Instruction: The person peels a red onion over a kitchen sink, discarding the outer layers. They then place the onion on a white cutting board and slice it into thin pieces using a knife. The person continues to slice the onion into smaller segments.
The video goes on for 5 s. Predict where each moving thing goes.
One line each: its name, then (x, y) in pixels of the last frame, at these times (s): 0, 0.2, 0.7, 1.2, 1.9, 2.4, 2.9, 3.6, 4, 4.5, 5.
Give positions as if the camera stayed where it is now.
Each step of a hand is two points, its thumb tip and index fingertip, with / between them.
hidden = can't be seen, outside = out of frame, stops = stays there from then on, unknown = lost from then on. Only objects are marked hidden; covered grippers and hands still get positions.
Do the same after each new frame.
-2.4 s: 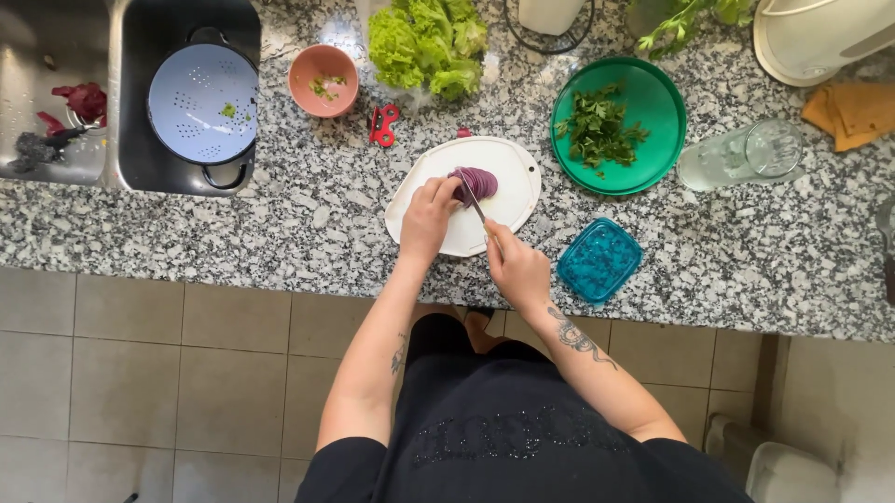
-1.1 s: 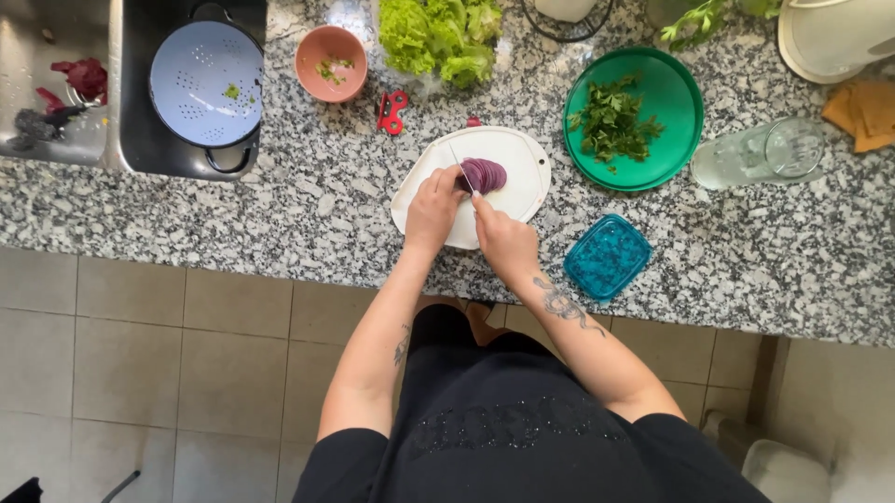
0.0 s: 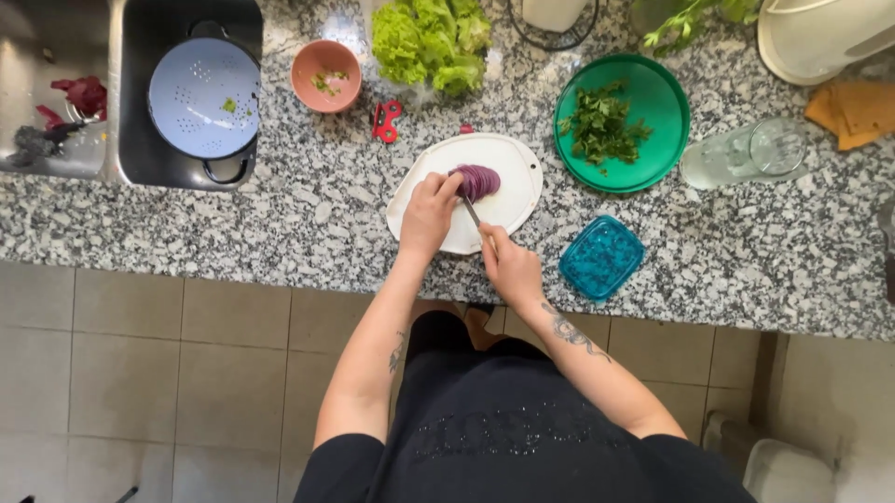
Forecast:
kitchen knife: (474, 217) (474, 219) (477, 215) (467, 204) (468, 202) (479, 207) (508, 206) (525, 194) (526, 190) (512, 220) (526, 217)
left hand: (457, 200)/(460, 179) (454, 202)/(458, 179) (456, 203)/(456, 181) (454, 205)/(456, 181) (451, 202)/(446, 180) (453, 204)/(446, 181) (444, 198)/(437, 177) (464, 189)/(491, 178) (453, 187)/(483, 178) (452, 191)/(482, 184) (462, 188)/(482, 174)
right hand: (483, 245)/(479, 229) (484, 248)/(481, 232) (489, 248)/(484, 232) (477, 233)/(473, 216) (480, 236)/(476, 217) (489, 238)/(484, 220) (512, 234)/(512, 212) (532, 218)/(532, 198) (534, 216)/(535, 199) (531, 243)/(526, 230) (546, 243)/(541, 231)

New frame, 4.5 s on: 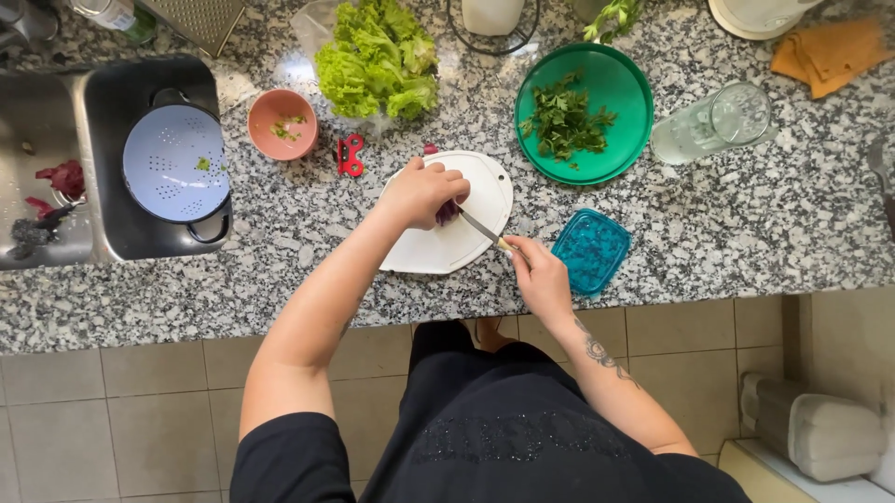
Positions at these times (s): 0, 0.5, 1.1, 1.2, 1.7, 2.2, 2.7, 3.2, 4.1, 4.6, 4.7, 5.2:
kitchen knife: (488, 233) (502, 228) (504, 239) (501, 243) (462, 243) (466, 233) (452, 223) (447, 223) (439, 222) (436, 220) (441, 223) (452, 225)
sliced red onion: (446, 210) (451, 200) (456, 182) stops
red onion end piece: hidden hidden (415, 202) (414, 202) (407, 212) (415, 212) (427, 212) (430, 215) (429, 214) (427, 213) (430, 216) (442, 222)
left hand: (427, 213)/(455, 201) (437, 207)/(454, 190) (413, 186)/(419, 175) (405, 202)/(411, 186) (400, 220)/(405, 197) (413, 222)/(417, 210) (427, 218)/(426, 211) (429, 219)/(428, 212) (431, 221)/(428, 212) (428, 219)/(426, 210) (430, 223)/(429, 214) (450, 232)/(452, 223)
right hand: (511, 253)/(504, 241) (526, 250)/(519, 240) (531, 259)/(523, 248) (529, 261)/(521, 251) (497, 256)/(485, 248) (499, 246)/(486, 235) (498, 243)/(460, 227) (493, 248)/(458, 230) (478, 244)/(446, 224) (477, 241)/(443, 223) (483, 246)/(449, 227) (492, 245)/(456, 225)

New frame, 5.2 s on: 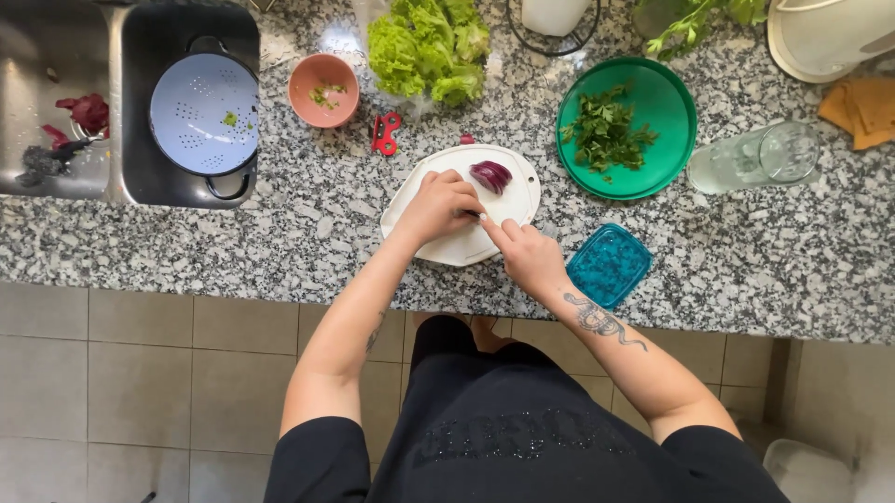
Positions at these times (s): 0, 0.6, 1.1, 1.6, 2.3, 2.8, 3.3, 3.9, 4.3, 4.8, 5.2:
kitchen knife: (480, 217) (477, 212) (477, 214) (476, 213) (487, 224) (492, 216) (494, 210) (496, 203) (487, 216) (493, 208) (525, 226)
red onion end piece: (468, 212) (462, 206) (460, 208) (460, 207) (462, 207) (471, 198) (462, 194) (444, 193) (455, 194) (443, 173) (483, 140)
left hand: (475, 224)/(478, 215) (467, 215)/(469, 208) (469, 216)/(469, 208) (470, 214)/(470, 207) (467, 214)/(470, 207) (472, 209)/(475, 191) (466, 194)/(465, 185) (445, 198)/(445, 186) (458, 200)/(461, 188) (446, 181)/(446, 172) (488, 152)/(484, 135)
right hand: (516, 243)/(485, 217) (515, 244)/(485, 215) (513, 244)/(485, 216) (509, 242)/(482, 215) (523, 251)/(498, 229) (521, 246)/(502, 222) (520, 239)/(505, 219) (523, 233)/(505, 213) (511, 234)/(495, 223) (522, 238)/(508, 223) (556, 260)/(541, 243)

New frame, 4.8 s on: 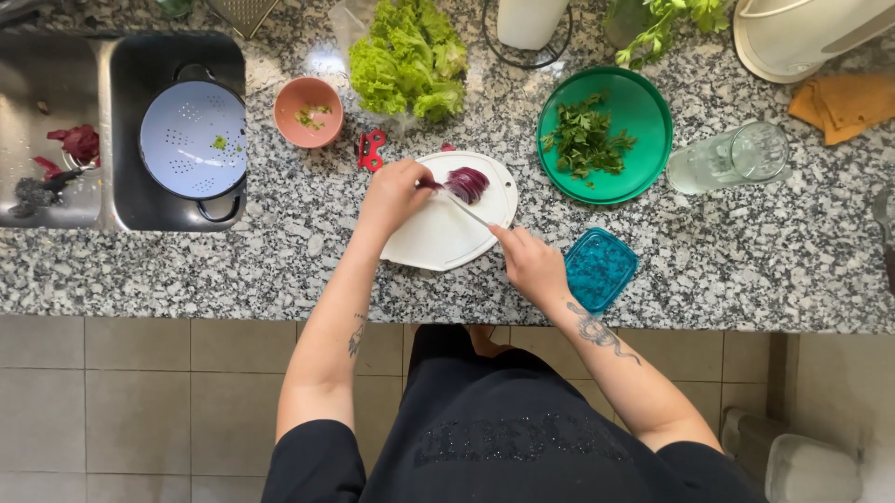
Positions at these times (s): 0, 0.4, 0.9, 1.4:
kitchen knife: (477, 217) (509, 232) stops
red onion end piece: (428, 184) (466, 150) hidden hidden
left hand: (431, 192)/(430, 183) (471, 162)/(467, 146) (455, 193)/(480, 167) (461, 191)/(478, 153)
right hand: (507, 244)/(492, 230) (541, 264)/(526, 248) stops

